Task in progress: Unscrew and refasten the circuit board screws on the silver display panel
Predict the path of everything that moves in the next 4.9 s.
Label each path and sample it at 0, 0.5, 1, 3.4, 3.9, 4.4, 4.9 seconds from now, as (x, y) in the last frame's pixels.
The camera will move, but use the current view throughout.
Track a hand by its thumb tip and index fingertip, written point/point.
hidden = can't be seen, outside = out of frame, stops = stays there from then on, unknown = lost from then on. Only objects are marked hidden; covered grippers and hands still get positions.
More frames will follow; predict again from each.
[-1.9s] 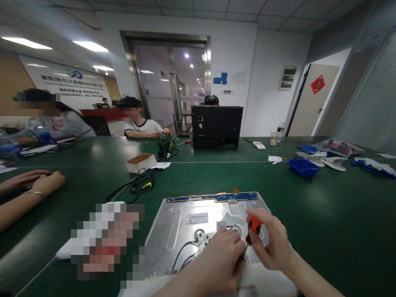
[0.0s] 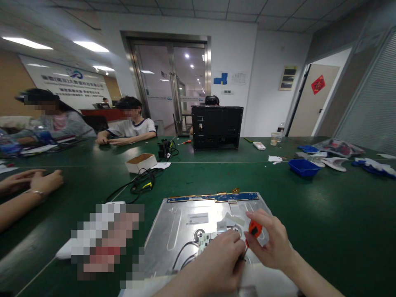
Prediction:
right hand: (252, 229)/(245, 217) (252, 230)/(244, 217) (255, 232)/(245, 212) (256, 232)/(246, 215) (251, 232)/(247, 217) (254, 230)/(247, 215) (261, 236)/(246, 214)

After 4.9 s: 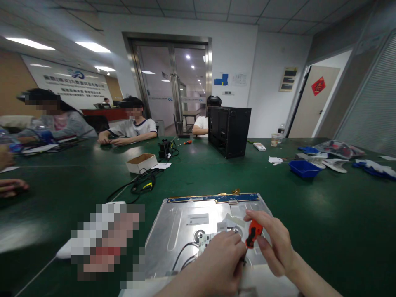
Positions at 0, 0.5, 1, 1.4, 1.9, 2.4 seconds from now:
right hand: (261, 238)/(247, 215) (253, 238)/(247, 223) (253, 232)/(248, 221) (257, 235)/(247, 219) (249, 232)/(247, 222) (257, 231)/(249, 215)

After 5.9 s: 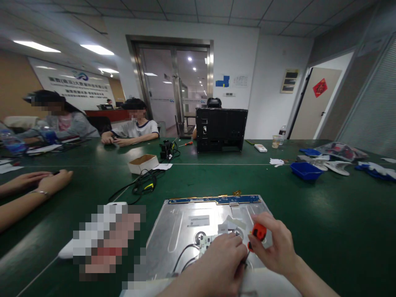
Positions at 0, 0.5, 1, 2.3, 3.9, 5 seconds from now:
right hand: (254, 232)/(250, 222) (262, 236)/(249, 221) (252, 233)/(247, 224) (258, 235)/(250, 221) (257, 237)/(253, 226) (257, 233)/(254, 221)

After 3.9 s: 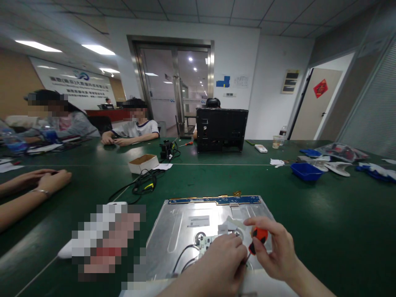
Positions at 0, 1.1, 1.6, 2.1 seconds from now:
right hand: (257, 238)/(254, 226) (257, 234)/(255, 222) (255, 230)/(254, 226) (256, 234)/(255, 226)

